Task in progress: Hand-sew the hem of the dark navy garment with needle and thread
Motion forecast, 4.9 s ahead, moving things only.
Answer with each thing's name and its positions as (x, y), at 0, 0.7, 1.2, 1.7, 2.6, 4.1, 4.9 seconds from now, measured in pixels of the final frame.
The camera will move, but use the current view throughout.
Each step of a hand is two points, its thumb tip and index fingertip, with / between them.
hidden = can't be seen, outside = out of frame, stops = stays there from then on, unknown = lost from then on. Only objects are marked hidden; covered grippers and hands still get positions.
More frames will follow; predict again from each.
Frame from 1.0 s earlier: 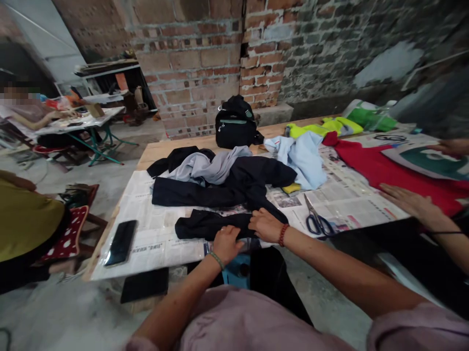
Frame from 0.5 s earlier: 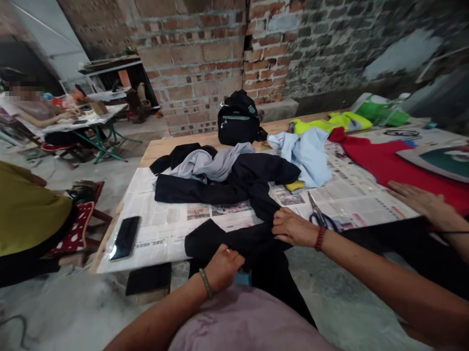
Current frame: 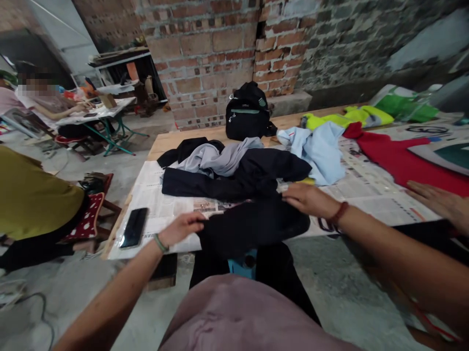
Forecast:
dark navy garment: (245, 200) (244, 200) (240, 197) (251, 193) (250, 187) (244, 202) (243, 200)
left hand: (203, 224)/(206, 223) (191, 252)/(198, 255) (201, 210)/(209, 213) (227, 193)/(230, 194) (181, 188)/(183, 189) (190, 255)/(191, 251) (192, 248)/(193, 246)
right hand: (285, 198)/(283, 200) (285, 233)/(282, 237) (288, 245)/(283, 251) unknown

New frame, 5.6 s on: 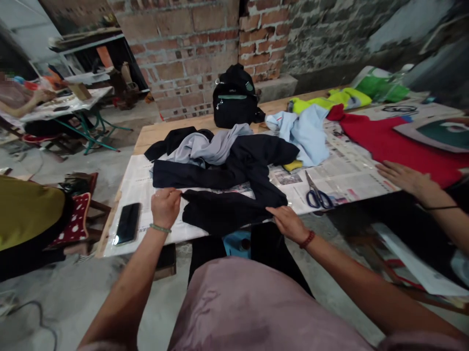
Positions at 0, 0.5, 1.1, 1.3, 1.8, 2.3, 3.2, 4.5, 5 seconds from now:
left hand: (179, 197)/(182, 194) (184, 193)/(187, 189) (198, 221)/(204, 219) (191, 239)/(196, 237) (211, 250)/(210, 232) (214, 231)/(215, 230) (248, 227)/(257, 227) (242, 223)/(247, 217) (245, 242)/(247, 240)
right hand: (276, 216)/(265, 211) (272, 198)/(270, 198) (279, 196)/(279, 199) (277, 209)/(278, 211) (276, 211)/(276, 212) (279, 207)/(277, 209) (288, 214)/(276, 204) (275, 223)/(267, 225) (269, 229)/(261, 224)

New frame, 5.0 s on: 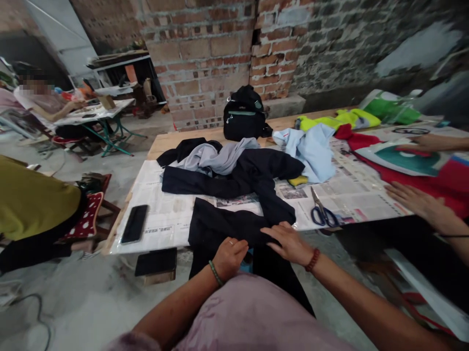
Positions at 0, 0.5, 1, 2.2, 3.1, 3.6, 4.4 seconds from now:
left hand: (245, 250)/(248, 249) (238, 238)/(237, 236) (214, 225)/(215, 225) (193, 249)/(197, 245) (198, 244)/(201, 238) (198, 228)/(197, 233) (199, 225)/(195, 230)
right hand: (270, 240)/(262, 234) (266, 237)/(260, 236) (275, 229)/(268, 225) (270, 241)/(261, 240) (269, 242)/(261, 240) (268, 241)/(261, 240) (266, 238)/(261, 237)

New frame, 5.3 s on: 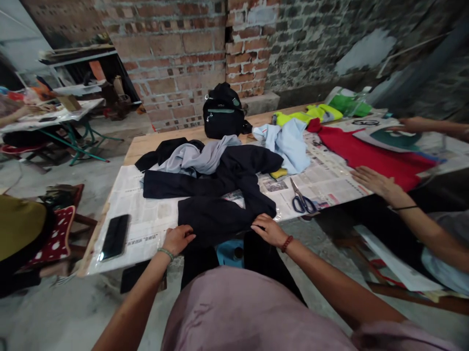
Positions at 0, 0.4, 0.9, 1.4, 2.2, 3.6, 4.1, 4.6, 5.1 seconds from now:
left hand: (194, 235)/(193, 234) (215, 231)/(214, 232) (219, 228)/(218, 232) (201, 244)/(204, 243) (187, 248)/(192, 242) (155, 234)/(155, 230) (151, 181)/(151, 177) (158, 175)/(155, 176) unknown
right hand: (252, 226)/(253, 229) (252, 227)/(252, 230) (253, 226)/(252, 228) (260, 231)/(252, 232) (263, 230)/(254, 218) (251, 199)/(250, 200) (259, 176)/(261, 180) (259, 181)/(267, 186) (241, 191)/(240, 182)

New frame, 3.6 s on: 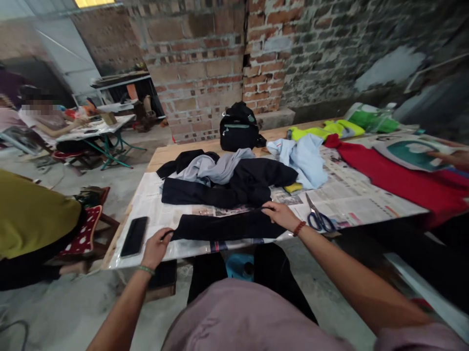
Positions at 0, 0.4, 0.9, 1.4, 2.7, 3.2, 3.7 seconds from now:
dark navy garment: (234, 198) (232, 199) (234, 201) (234, 203) (263, 202) (254, 207) (246, 213)
left hand: (172, 233)/(172, 231) (174, 186)/(174, 182) (181, 180)/(178, 182) unknown
right hand: (263, 209)/(262, 210) (271, 188)/(274, 192) (271, 193)/(279, 197) (253, 200)/(253, 192) (296, 187)/(282, 190) (275, 231)/(267, 224) (278, 229)/(267, 225)

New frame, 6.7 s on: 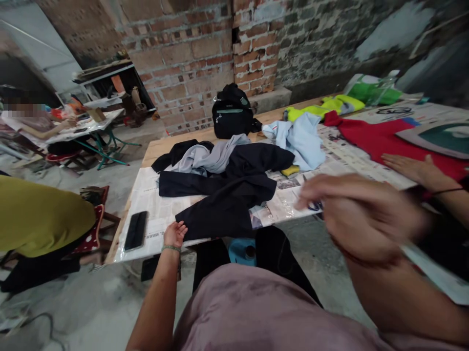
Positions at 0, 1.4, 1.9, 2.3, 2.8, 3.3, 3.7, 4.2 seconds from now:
left hand: (178, 224)/(177, 223) (167, 209)/(167, 208) (167, 212)/(164, 205) (158, 196)/(158, 193) (157, 180)/(156, 180) (188, 201)/(184, 197) (184, 212)/(181, 209) (185, 214)/(186, 210)

